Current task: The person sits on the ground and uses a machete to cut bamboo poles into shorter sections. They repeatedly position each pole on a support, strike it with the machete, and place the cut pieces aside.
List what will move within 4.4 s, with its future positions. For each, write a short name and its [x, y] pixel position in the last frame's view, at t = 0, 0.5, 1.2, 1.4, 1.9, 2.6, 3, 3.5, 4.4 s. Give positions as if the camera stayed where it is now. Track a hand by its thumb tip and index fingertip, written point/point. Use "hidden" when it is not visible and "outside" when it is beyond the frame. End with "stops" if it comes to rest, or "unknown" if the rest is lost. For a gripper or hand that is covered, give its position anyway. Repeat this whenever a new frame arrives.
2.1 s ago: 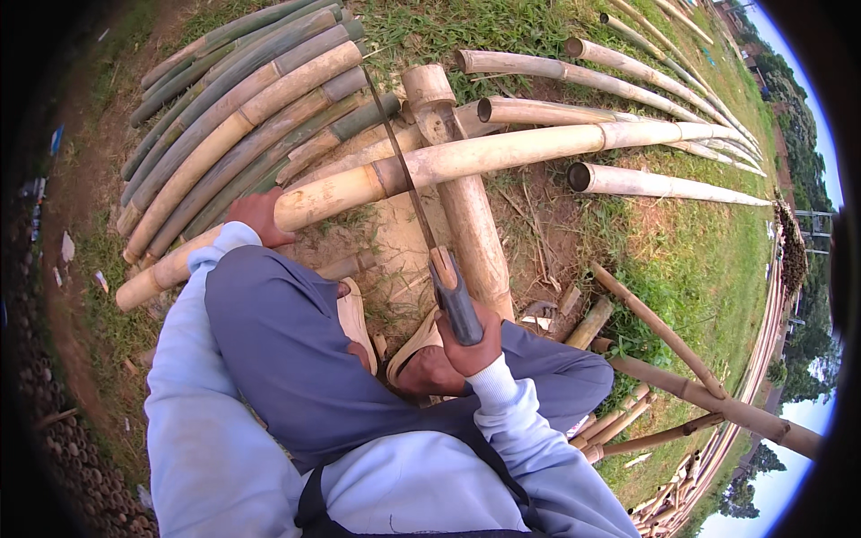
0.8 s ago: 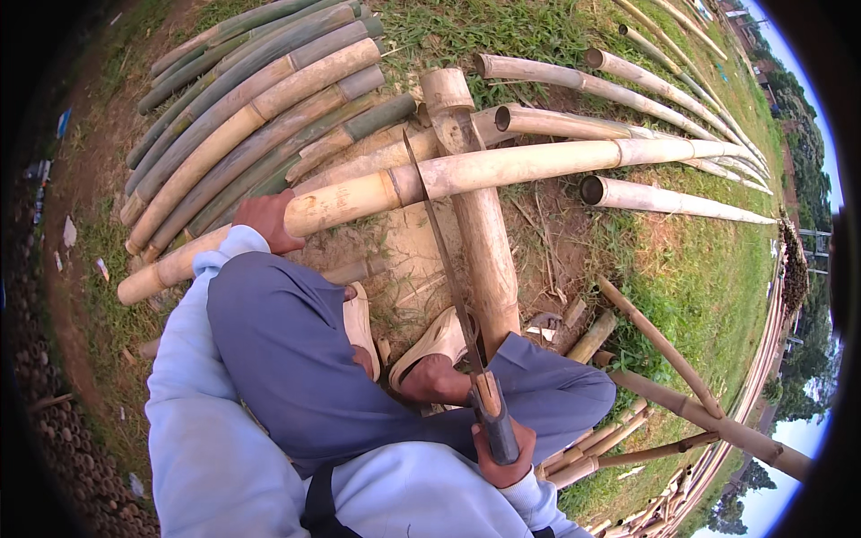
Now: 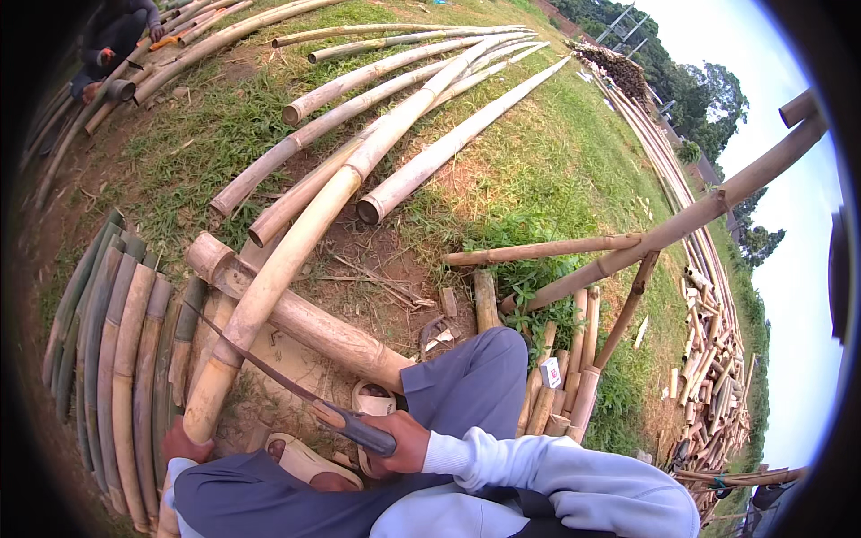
hand saw: [293, 387] [317, 403] [307, 387] [289, 380] [304, 390] [325, 398] [345, 410] [334, 408] [334, 404]
long pale bamboo pole: [370, 151] [349, 190] [347, 199] stops
right hand: [371, 453]/[356, 435] [392, 461]/[379, 447] [377, 439]/[367, 425] [354, 433]/[345, 417] [372, 438]/[362, 426] [402, 451]/[391, 438] [438, 472]/[415, 453] [412, 464]/[398, 451] [419, 458]/[401, 445]

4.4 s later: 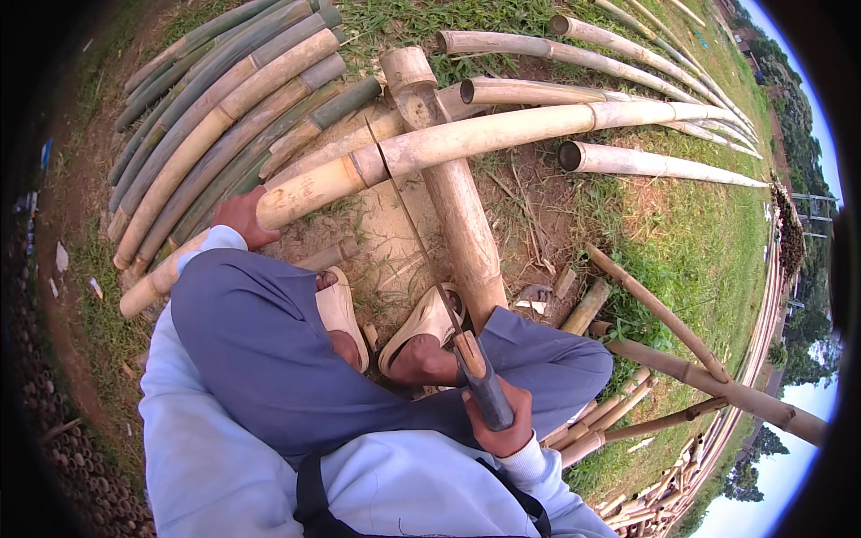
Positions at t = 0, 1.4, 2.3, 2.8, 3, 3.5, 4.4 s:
hand saw: [437, 285] [435, 277] [429, 236] [587, 170] [672, 217] [631, 312] [554, 288]
long pale bamboo pole: [558, 120] [557, 117] [557, 111] [587, 108] [587, 108] [587, 108] [620, 112]
short tan bamboo section: hidden hidden [228, 225] [204, 86] [198, 55] stops
left hand: [272, 233]/[264, 193] [273, 232]/[264, 193] [252, 234]/[241, 199] [237, 81]/[216, 53] [248, 96]/[236, 75] [423, 88]/[417, 65] [488, 146]/[476, 110]
right hand: [469, 394]/[467, 371] [464, 389]/[465, 363] [465, 363]/[469, 353] [571, 330]/[577, 335] [633, 349]/[649, 328] [600, 380]/[607, 379] [499, 334]/[508, 329]

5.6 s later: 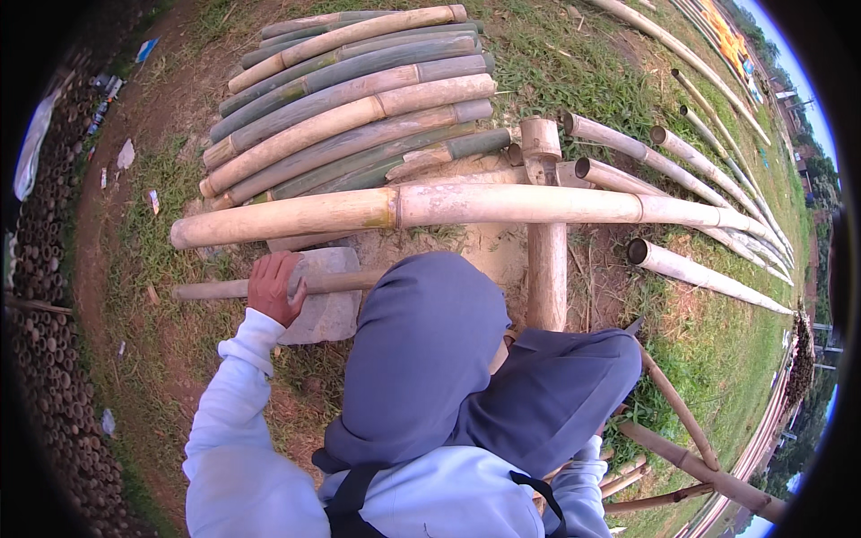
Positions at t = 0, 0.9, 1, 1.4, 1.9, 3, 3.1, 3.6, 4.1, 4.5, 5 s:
hand saw: [632, 330] hidden hidden hidden hidden [620, 341] [612, 341] [602, 343] [599, 346] [601, 340] [682, 392]
long pale bamboo pole: [538, 204] [538, 204] [538, 204] [538, 204] [589, 207] [599, 202] [596, 201] [593, 193] [613, 200] [606, 200] [603, 204]
thin gray-brown bamboo measuring stick: [289, 285] [320, 278] [311, 265] [326, 224] [344, 212] [371, 198] [374, 195] [368, 183] [375, 186] [361, 185] [345, 196]
left hand: [299, 282]/[296, 251] [389, 292]/[390, 253] [392, 286]/[396, 245] [394, 250]/[401, 214] [405, 233]/[404, 183] [429, 236]/[428, 174] [425, 233]/[429, 173] [416, 210]/[418, 170] [420, 218]/[422, 174] [421, 216]/[420, 176] [426, 223]/[428, 179]
right hand: [584, 395]/[587, 389] [478, 269]/[473, 241] [483, 271]/[479, 240] [492, 255]/[487, 220] [497, 220]/[490, 192] [598, 377]/[610, 371] [572, 390]/[587, 384] [548, 382]/[559, 376] [544, 382]/[553, 377] [532, 384]/[542, 379] [645, 457]/[654, 446]

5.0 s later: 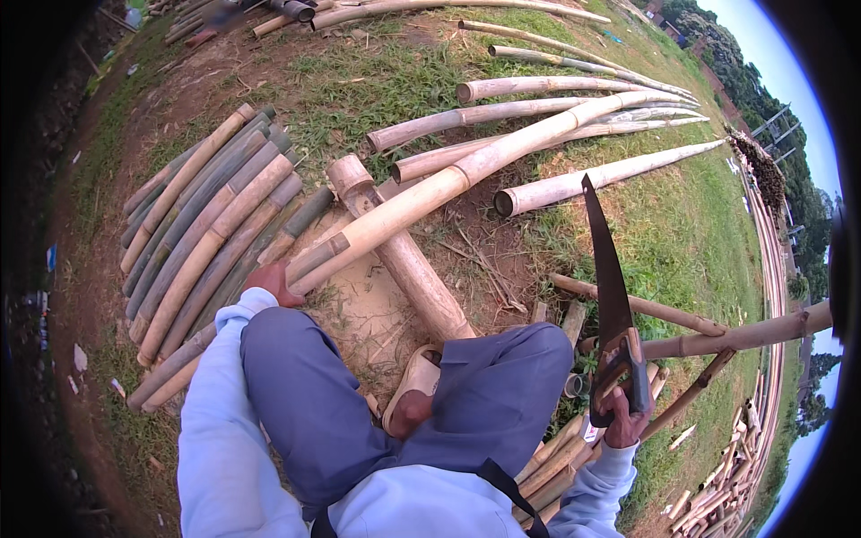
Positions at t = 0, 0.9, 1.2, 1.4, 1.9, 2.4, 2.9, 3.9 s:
hand saw: [613, 303] [381, 289] [373, 274] [398, 309] [402, 317] [402, 320] [401, 322] [402, 332]
long pale bamboo pole: [437, 190] [400, 186] [395, 186] [387, 186] [384, 188] [390, 188] [382, 190] [399, 178]
thin gray-brown bamboo measuring stick: [231, 319] [249, 314] stops
right hand: [613, 388]/[621, 370] [421, 375]/[428, 364] [409, 360]/[410, 348] [435, 390]/[433, 375] [440, 404]/[434, 386] [444, 404]/[436, 386] [441, 406]/[432, 385] [448, 416]/[441, 399]

